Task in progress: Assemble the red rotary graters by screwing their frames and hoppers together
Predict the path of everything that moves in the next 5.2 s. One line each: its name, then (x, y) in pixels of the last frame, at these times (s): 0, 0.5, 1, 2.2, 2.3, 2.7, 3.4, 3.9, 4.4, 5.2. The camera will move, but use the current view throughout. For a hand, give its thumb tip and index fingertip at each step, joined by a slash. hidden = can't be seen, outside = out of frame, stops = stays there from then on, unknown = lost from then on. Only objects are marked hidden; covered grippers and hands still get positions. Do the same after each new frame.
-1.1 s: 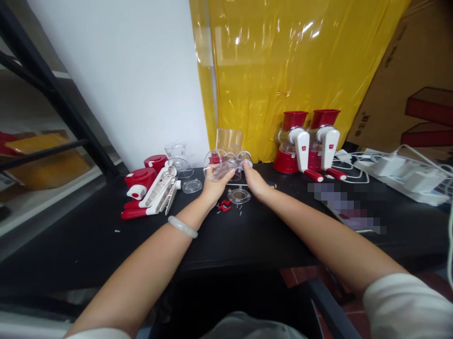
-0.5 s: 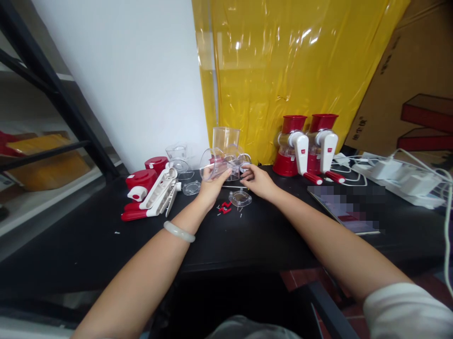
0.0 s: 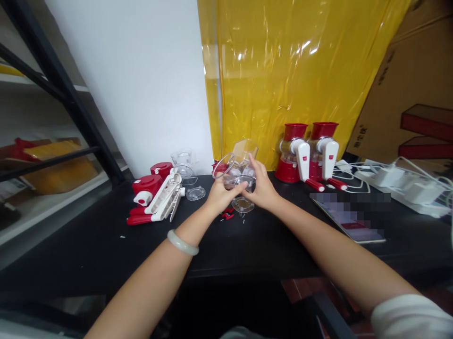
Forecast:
clear plastic hopper housing: (237, 167) (195, 144) (196, 120) (191, 160) (192, 162) (194, 163) (195, 162) stops
left hand: (247, 183)/(235, 179) (206, 143)/(201, 152) (178, 131)/(183, 135) (182, 162)/(183, 162) (182, 162)/(183, 162) (183, 161)/(183, 163) (182, 160)/(183, 162) (215, 171)/(212, 165) (235, 205)/(238, 203) (235, 208)/(238, 199)
right hand: (237, 190)/(251, 153) (216, 174)/(214, 131) (193, 144)/(212, 120) (189, 174)/(204, 157) (189, 175)/(205, 158) (190, 174)/(207, 157) (194, 174)/(210, 156) (216, 174)/(217, 170) (250, 208)/(250, 204) (247, 201)/(246, 197)

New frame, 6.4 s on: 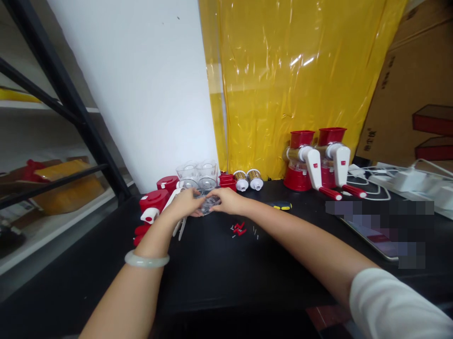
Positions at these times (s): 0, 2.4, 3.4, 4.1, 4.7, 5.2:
left hand: (208, 200)/(203, 195) (204, 217)/(207, 200) (210, 196)/(196, 184) (210, 190)/(206, 196) (200, 198)/(198, 199) (200, 202)/(197, 206)
right hand: (210, 211)/(205, 198) (212, 218)/(208, 195) (209, 213)/(208, 186) (211, 188)/(210, 181) (206, 210)/(203, 200) (207, 215)/(206, 200)

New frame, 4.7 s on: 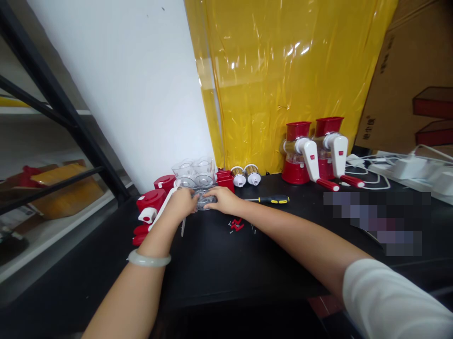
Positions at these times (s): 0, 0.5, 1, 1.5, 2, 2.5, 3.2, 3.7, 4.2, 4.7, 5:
red rotary grater body with clear hopper: (295, 163) (295, 163) (295, 163) (295, 163) (295, 163) (295, 163) (295, 163) (295, 163) (293, 161) (292, 148) (303, 160)
red food pusher: (298, 131) (298, 131) (298, 131) (298, 131) (298, 131) (298, 131) (298, 131) (298, 131) (295, 128) (301, 107) (308, 104)
white crank with red grip: (312, 166) (312, 166) (312, 166) (312, 166) (312, 166) (312, 166) (312, 166) (312, 166) (309, 167) (318, 157) (354, 163)
left hand: (197, 196)/(196, 197) (197, 200)/(195, 204) (194, 210)/(195, 210) (192, 198)/(193, 203) (201, 199)/(202, 201) (200, 201)/(202, 200) (203, 202)/(204, 198) (204, 197)/(203, 193) (206, 196)/(205, 190) (209, 194)/(209, 188) (213, 194)/(211, 187)
right hand: (204, 208)/(201, 198) (205, 212)/(203, 197) (206, 214)/(204, 195) (207, 215)/(204, 199) (206, 214)/(205, 201) (207, 212)/(205, 195) (241, 143)/(236, 141) (293, 122)/(299, 110) (287, 136)/(303, 126) (294, 121)/(313, 96) (310, 117)/(318, 70)

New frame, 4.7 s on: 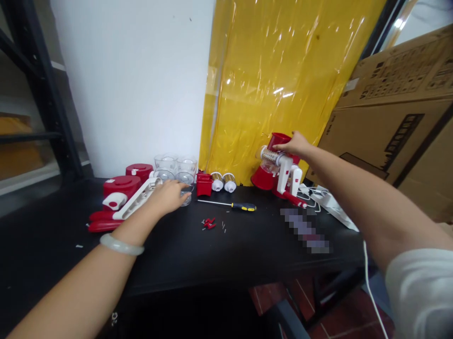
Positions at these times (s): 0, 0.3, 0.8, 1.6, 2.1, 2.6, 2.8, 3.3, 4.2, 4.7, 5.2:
red rotary grater body with clear hopper: (269, 169) (276, 178) (253, 208) (245, 208) (244, 207) stops
red food pusher: (279, 141) (284, 141) (263, 167) (248, 171) (247, 170) (246, 171) (245, 170) (246, 170) (231, 139) (235, 135) (212, 162)
white crank with red grip: (283, 180) (304, 188) (283, 210) (275, 207) (272, 206) (269, 207) stops
perforated metal grating drum: (273, 156) (278, 160) (258, 189) (247, 192) (246, 192) (243, 193) stops
left hand: (189, 193)/(188, 187) (192, 194)/(190, 188) (191, 195)/(190, 189) (190, 195)/(188, 189) (190, 194)/(187, 188) (190, 194)/(186, 188) (189, 194)/(187, 188) (189, 193)/(187, 188) (215, 158)/(216, 130) (226, 140)/(230, 138) (209, 161)/(206, 162)
right hand: (272, 149)/(287, 136) (283, 150)/(293, 121) (267, 176)/(263, 146) (254, 181)/(248, 144) (253, 180)/(246, 145) (250, 182)/(242, 145) (250, 182)/(241, 146) (250, 169)/(242, 140) (224, 136)/(248, 106) (221, 135)/(237, 109) (239, 126)/(239, 128)

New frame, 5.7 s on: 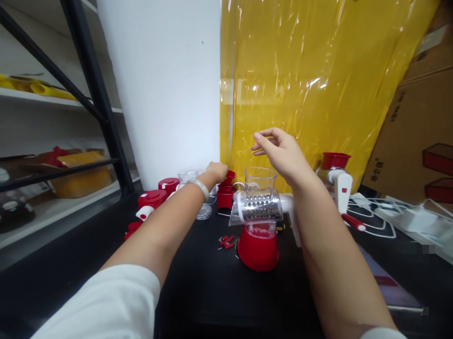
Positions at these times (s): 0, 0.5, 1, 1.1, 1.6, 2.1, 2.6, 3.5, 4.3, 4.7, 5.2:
red rotary grater body with clear hopper: (258, 228) (258, 228) (258, 228) (258, 228) (258, 228) (272, 231) (280, 238) (264, 236) (253, 236) stops
white crank with red grip: (294, 229) (294, 229) (294, 229) (294, 229) (294, 229) (320, 259) (319, 282) (216, 245) (190, 239) (188, 234) (188, 231)
perforated metal grating drum: (258, 206) (258, 206) (258, 206) (258, 206) (258, 206) (270, 209) (273, 211) (273, 210) (261, 214) stops
left hand: (226, 178)/(224, 177) (223, 180)/(224, 179) (226, 179)/(228, 175) (225, 180)/(229, 175) (233, 197)/(238, 186) (232, 218)/(235, 197) (308, 268)/(268, 192) (257, 233)/(255, 188) (235, 204)/(235, 198) stops
right hand: (251, 133)/(252, 137) (252, 134)/(254, 139) (250, 136)/(250, 140) (250, 139)/(250, 142) (256, 186)/(241, 168) (261, 199)/(261, 170) (258, 181)/(258, 168) (273, 163)/(273, 177) (266, 231)/(259, 216) (267, 231)/(260, 217) (266, 232)/(262, 219)

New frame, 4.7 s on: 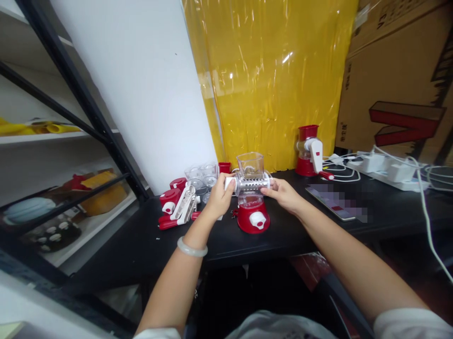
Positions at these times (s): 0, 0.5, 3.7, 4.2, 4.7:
white crank with red grip: (207, 209) (207, 207) (210, 226) stops
perforated metal grating drum: (255, 183) (255, 182) hidden hidden (259, 171)
left hand: (234, 180)/(234, 178) (234, 179)/(235, 177) (226, 200)/(219, 200) (224, 201)/(219, 202) (230, 198)/(235, 195)

